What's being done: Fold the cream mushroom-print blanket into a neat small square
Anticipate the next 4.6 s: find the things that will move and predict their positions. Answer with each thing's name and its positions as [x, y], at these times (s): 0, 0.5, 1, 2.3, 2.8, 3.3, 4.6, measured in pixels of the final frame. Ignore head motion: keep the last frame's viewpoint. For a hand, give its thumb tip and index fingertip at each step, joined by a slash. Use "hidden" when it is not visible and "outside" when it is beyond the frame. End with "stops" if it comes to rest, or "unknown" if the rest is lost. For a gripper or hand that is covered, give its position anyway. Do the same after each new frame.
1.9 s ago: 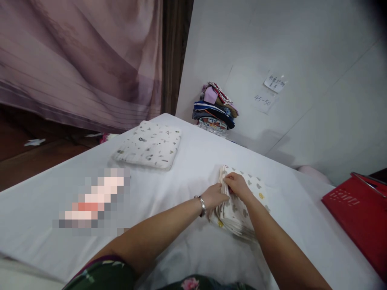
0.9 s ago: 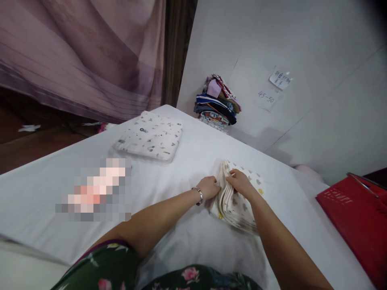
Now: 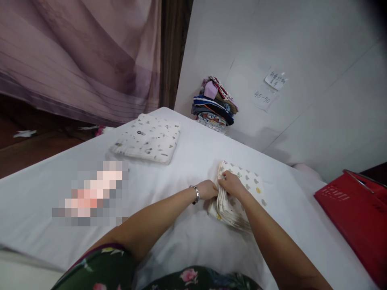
cream mushroom-print blanket: [239, 196] [239, 194] [237, 193] [234, 171] [237, 173] [240, 176] [240, 177]
left hand: [217, 193]/[216, 199] [223, 186]/[224, 180] [234, 183]/[231, 172] [227, 153]/[220, 149] [253, 201]/[255, 187] [250, 195]/[252, 190] [246, 203]/[255, 195]
right hand: [221, 181]/[221, 177] [228, 187]/[223, 185] [243, 188]/[248, 179] [261, 172]/[256, 173] [260, 190]/[258, 185] [254, 199]/[255, 185] [258, 191]/[255, 185]

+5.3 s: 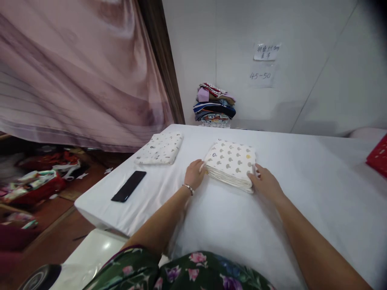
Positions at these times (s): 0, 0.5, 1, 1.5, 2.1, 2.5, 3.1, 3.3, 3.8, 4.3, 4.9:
left hand: [205, 168]/[206, 163] [203, 170]/[202, 171] [204, 169]/[205, 163] [206, 165]/[205, 163] [204, 161]/[205, 167] [203, 161]/[205, 166] [204, 165]/[204, 168] [205, 168]/[204, 169] [206, 161]/[204, 167] [204, 164]/[205, 167] [205, 163]/[204, 161]
right hand: [249, 173]/[253, 164] [239, 187]/[233, 177] [241, 187]/[233, 179] [238, 182]/[234, 178] [238, 183]/[234, 177] [238, 182]/[234, 177] [239, 181]/[235, 178] [239, 181]/[235, 178] [247, 175]/[243, 172] [249, 172]/[251, 166] [250, 173]/[253, 165]

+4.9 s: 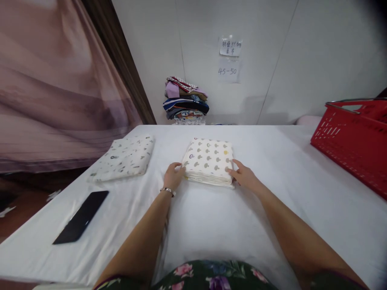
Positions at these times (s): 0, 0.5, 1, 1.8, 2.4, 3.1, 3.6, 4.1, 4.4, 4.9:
cream mushroom-print blanket: [209, 160] [210, 161] [209, 160] [198, 167] [198, 167] [198, 168] [198, 169] [198, 168] [199, 170] [197, 172]
left hand: [183, 168]/[182, 165] [191, 170]/[192, 166] [187, 166]/[181, 162] [172, 164]/[170, 158] [204, 197]/[204, 179] [201, 199]/[206, 184] [203, 205]/[206, 184] [200, 204]/[206, 185] [202, 206]/[206, 186] [206, 210]/[206, 187]
right hand: [229, 170]/[232, 161] [229, 174]/[231, 162] [228, 169]/[234, 160] [203, 196]/[209, 174] [236, 166]/[235, 162] [232, 160]/[227, 158] [231, 163]/[226, 157] [230, 161]/[226, 158] [232, 162]/[227, 156] [213, 165]/[215, 156]

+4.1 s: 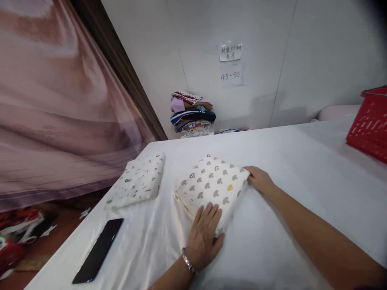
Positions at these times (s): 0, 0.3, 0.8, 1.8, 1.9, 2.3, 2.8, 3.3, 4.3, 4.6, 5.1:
left hand: [217, 233]/[222, 211] [220, 237]/[222, 212] [226, 244]/[222, 213] [187, 206]/[188, 210] [187, 206]/[188, 210] [188, 207]/[188, 210] [188, 207]/[188, 210] [186, 207]/[189, 209] [184, 208]/[187, 208] stops
right hand: [247, 176]/[241, 171] [249, 177]/[242, 169] [227, 182]/[229, 170] [195, 207]/[198, 207] [195, 205]/[197, 208] [194, 204]/[195, 208] [195, 207]/[196, 208] [195, 208]/[196, 208] [194, 209]/[196, 209] [195, 206]/[196, 209] [194, 209]/[195, 211]

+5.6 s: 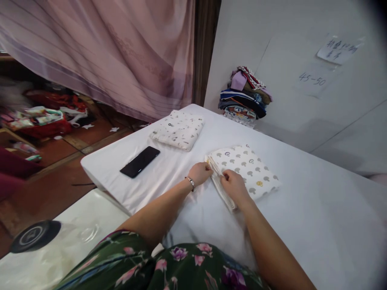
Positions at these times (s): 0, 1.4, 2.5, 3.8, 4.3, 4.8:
left hand: [211, 172]/[211, 173] [212, 172]/[210, 173] [213, 170]/[210, 172] [217, 171]/[219, 172] [220, 170]/[219, 170] [214, 166]/[214, 162]

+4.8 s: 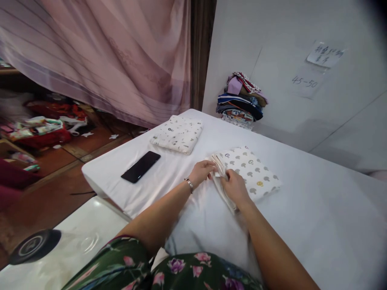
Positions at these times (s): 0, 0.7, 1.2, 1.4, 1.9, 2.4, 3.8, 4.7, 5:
cream mushroom-print blanket: [246, 175] [245, 175] [245, 175] [243, 174] [240, 173] [237, 173] [240, 175] [248, 171] [249, 174]
left hand: [214, 168]/[214, 165] [213, 168]/[210, 170] [214, 163]/[213, 167] [218, 162]/[213, 165] [213, 163]/[211, 163] [212, 161]/[209, 156] [217, 158]/[217, 157] [217, 179]/[229, 176] [217, 188]/[229, 183]
right hand: [223, 177]/[225, 178] [222, 179]/[221, 174] [219, 180]/[219, 179] [218, 183]/[218, 179] [217, 205]/[219, 186] [244, 181]/[247, 171] [251, 147]/[245, 141] [276, 197]/[272, 184] [279, 210]/[271, 197]

